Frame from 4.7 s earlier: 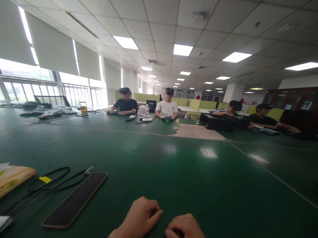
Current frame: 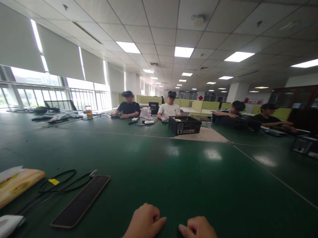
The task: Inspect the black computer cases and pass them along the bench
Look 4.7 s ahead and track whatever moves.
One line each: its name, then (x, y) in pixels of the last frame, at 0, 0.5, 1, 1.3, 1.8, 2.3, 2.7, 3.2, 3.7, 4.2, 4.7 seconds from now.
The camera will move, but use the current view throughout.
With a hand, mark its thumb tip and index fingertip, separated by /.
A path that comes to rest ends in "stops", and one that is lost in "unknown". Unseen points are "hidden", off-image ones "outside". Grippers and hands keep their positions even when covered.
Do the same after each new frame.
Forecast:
right hand: (180, 226)/outside (182, 226)/outside (182, 228)/outside (182, 227)/outside (181, 227)/outside (182, 229)/outside (182, 229)/outside (182, 230)/outside (181, 231)/outside (182, 232)/outside (182, 234)/outside

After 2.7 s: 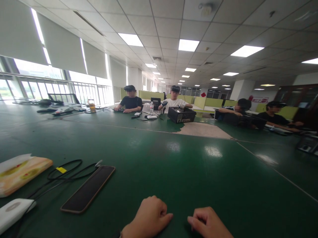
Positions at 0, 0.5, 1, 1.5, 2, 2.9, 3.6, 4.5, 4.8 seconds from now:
right hand: (187, 218)/(193, 233) (188, 219)/(193, 233) (187, 220)/(191, 232) (188, 221)/(192, 233) (187, 223)/(193, 235) stops

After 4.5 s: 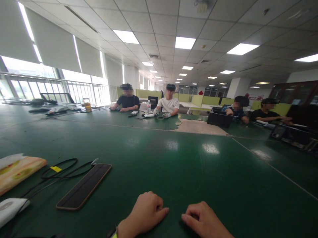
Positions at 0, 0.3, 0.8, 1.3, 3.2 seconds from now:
left hand: (166, 209)/(155, 216) (167, 209)/(155, 216) (167, 209)/(156, 216) (166, 209)/(156, 216) (162, 190)/(150, 202)
right hand: (183, 216)/(187, 227) (183, 217)/(188, 228) (183, 217)/(188, 227) (183, 217)/(186, 228) (202, 150)/(206, 148)

